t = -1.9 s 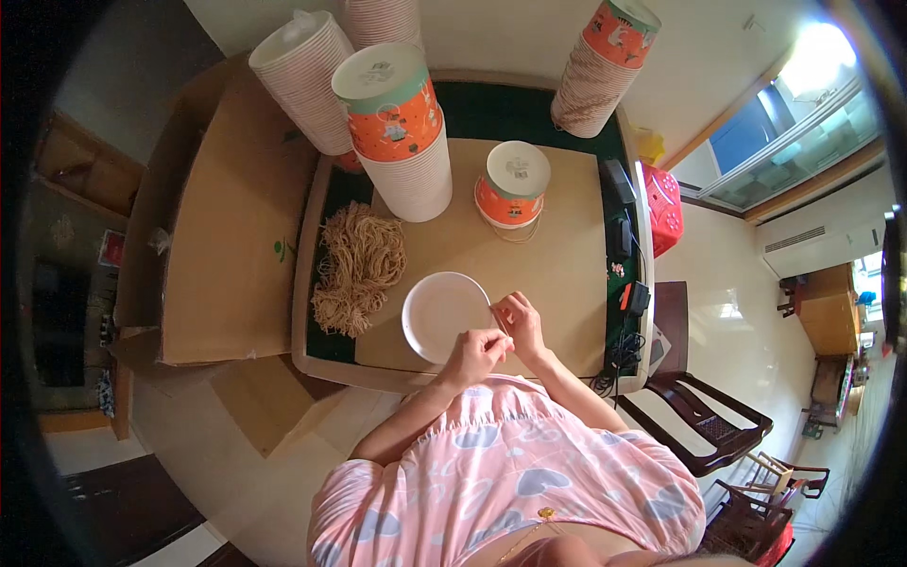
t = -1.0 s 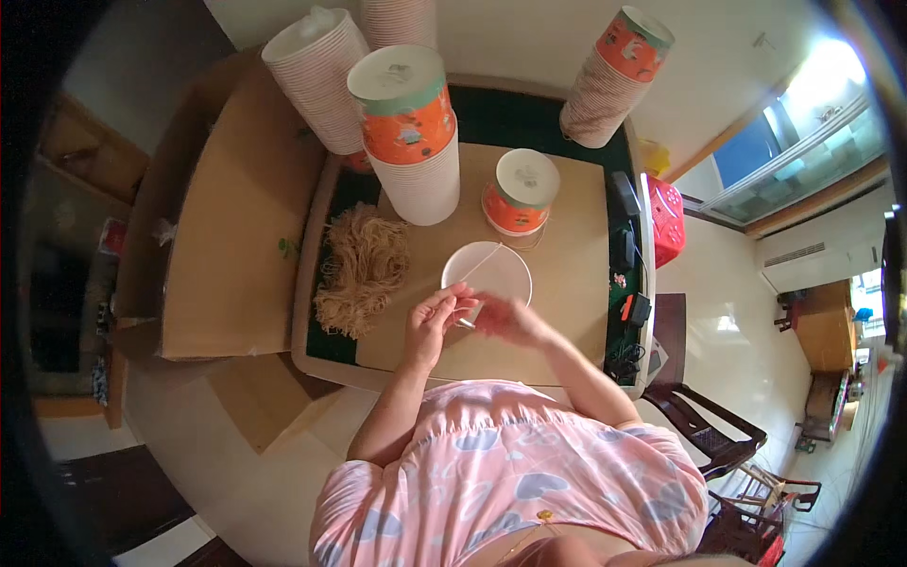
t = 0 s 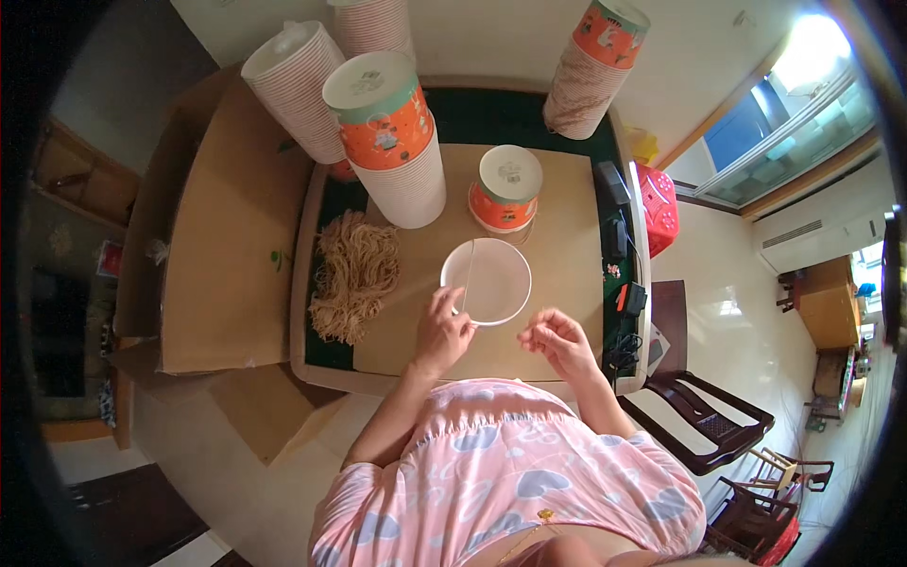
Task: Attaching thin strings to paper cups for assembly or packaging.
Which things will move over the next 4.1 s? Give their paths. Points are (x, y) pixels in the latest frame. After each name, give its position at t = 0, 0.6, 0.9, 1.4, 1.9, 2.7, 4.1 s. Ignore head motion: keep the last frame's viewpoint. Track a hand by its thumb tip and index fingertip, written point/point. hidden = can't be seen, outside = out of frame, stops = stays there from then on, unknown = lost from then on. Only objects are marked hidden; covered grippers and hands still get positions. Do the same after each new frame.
orange and green paper cup: (486, 282) (472, 282) (466, 282) stops
thin tan string: (469, 274) (478, 295) (475, 295) (496, 311) (506, 310) (505, 300) (503, 301)
left hand: (477, 325)/(469, 323) (477, 310)/(486, 295) (473, 313)/(485, 296) (490, 318)/(499, 307) (498, 314)/(498, 311) (505, 311)/(499, 303) (497, 302)/(501, 305)
right hand: (540, 328)/(536, 321) (498, 309)/(491, 313) (494, 313)/(489, 312) (503, 316)/(497, 312) (513, 313)/(513, 306) (509, 300)/(508, 298) (505, 305)/(505, 303)

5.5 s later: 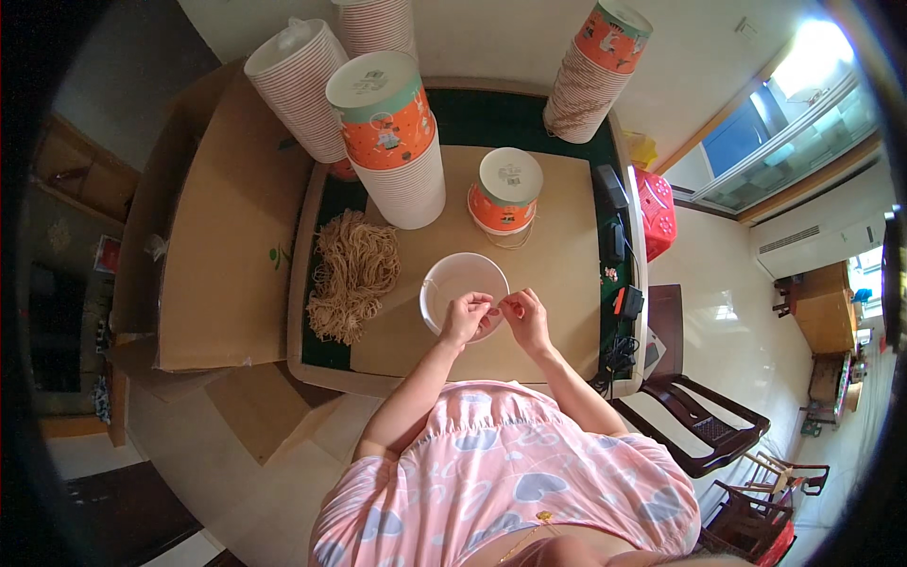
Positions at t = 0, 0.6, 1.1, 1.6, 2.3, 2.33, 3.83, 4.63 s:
orange and green paper cup: (462, 291) (460, 289) (463, 289) (461, 289) (459, 289) (459, 289) (460, 289) (463, 317)
left hand: (491, 302)/(494, 303) (485, 308)/(488, 309) (483, 310)/(484, 310) (487, 308)/(489, 309) (486, 309)/(487, 305) (486, 309)/(487, 305) (488, 311)/(488, 312) (508, 325)/(508, 326)

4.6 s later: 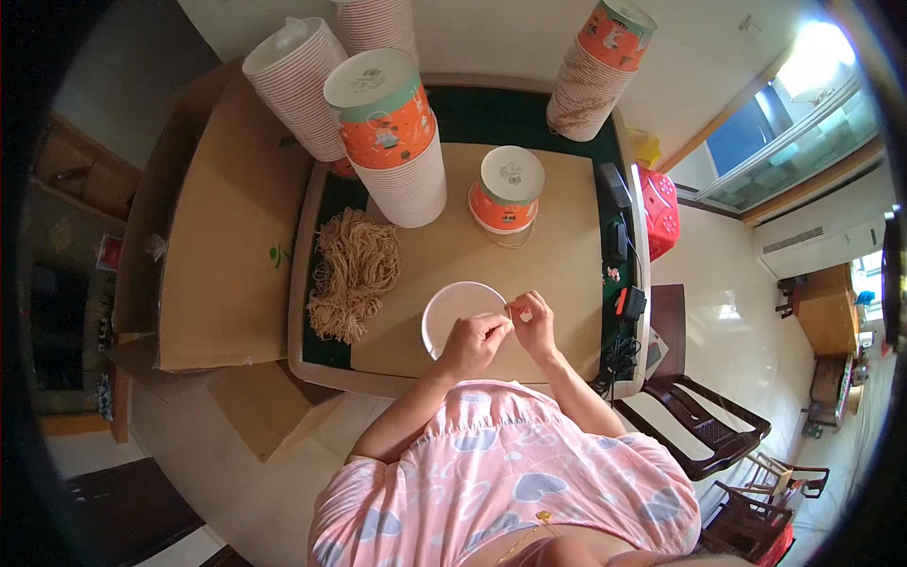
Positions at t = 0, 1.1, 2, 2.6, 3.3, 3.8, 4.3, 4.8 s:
orange and green paper cup: (462, 318) (487, 348) (487, 298) (524, 127) (511, 195) (508, 184) stops
orange and green paper cup: (380, 108) (380, 108) (380, 108) (380, 108) (380, 108) (380, 108) (379, 111) (365, 81)
left hand: (508, 326)/(508, 326) (454, 318)/(457, 325) (451, 281)/(454, 287) (494, 147)/(482, 117) (480, 236)/(466, 208) (359, 199)/(351, 191) (335, 157)/(338, 158) (324, 136)/(329, 141)
right hand: (510, 308)/(513, 307) (506, 313)/(508, 325) (536, 286)/(522, 277) (562, 156)/(564, 134) (541, 231)/(543, 208) (505, 180)/(502, 166) (441, 135)/(440, 137) (433, 115)/(431, 119)

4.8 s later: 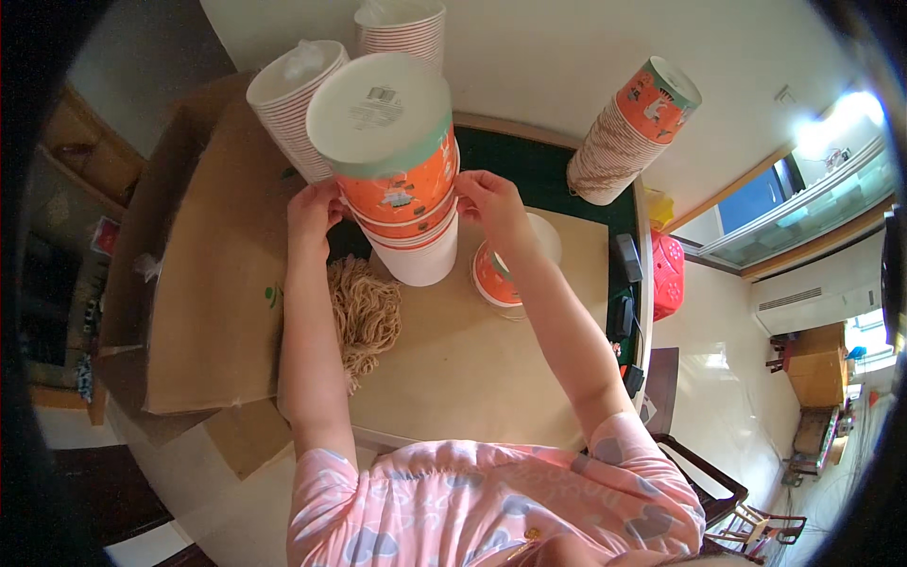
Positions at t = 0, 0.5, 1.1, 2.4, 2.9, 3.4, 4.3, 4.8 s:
orange and green paper cup: (387, 139) (444, 326) (481, 386) (472, 395) stops
thin tan string: hidden hidden hidden hidden (389, 375) (464, 440) (488, 442) (511, 441)
left hand: (333, 185)/(339, 191) (354, 264)/(369, 263) (449, 358)/(439, 329) (376, 298)/(375, 304) (404, 370)/(405, 370) (472, 451)/(470, 444) (480, 465)/(479, 461) (478, 460)/(477, 455)
right hand: (458, 182)/(455, 185) (529, 294)/(521, 291) (520, 344)/(517, 325) (554, 333)/(549, 315) (476, 399)/(459, 389) (472, 429)/(467, 423) (503, 435)/(494, 440) (533, 414)/(525, 417)

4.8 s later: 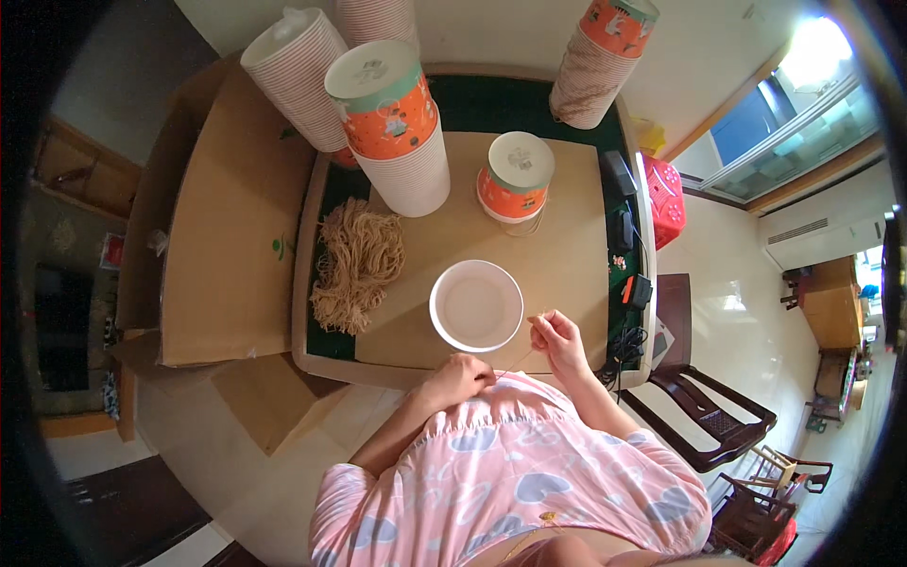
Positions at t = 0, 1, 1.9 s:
orange and green paper cup: (476, 305) (447, 278) (457, 279)
thin tan string: (522, 352) (476, 346) (494, 339)
left hand: (491, 377)/(489, 372) (465, 305)/(470, 286) (497, 289)/(497, 284)
right hand: (540, 318)/(532, 323) (484, 299)/(487, 295) (510, 292)/(509, 287)

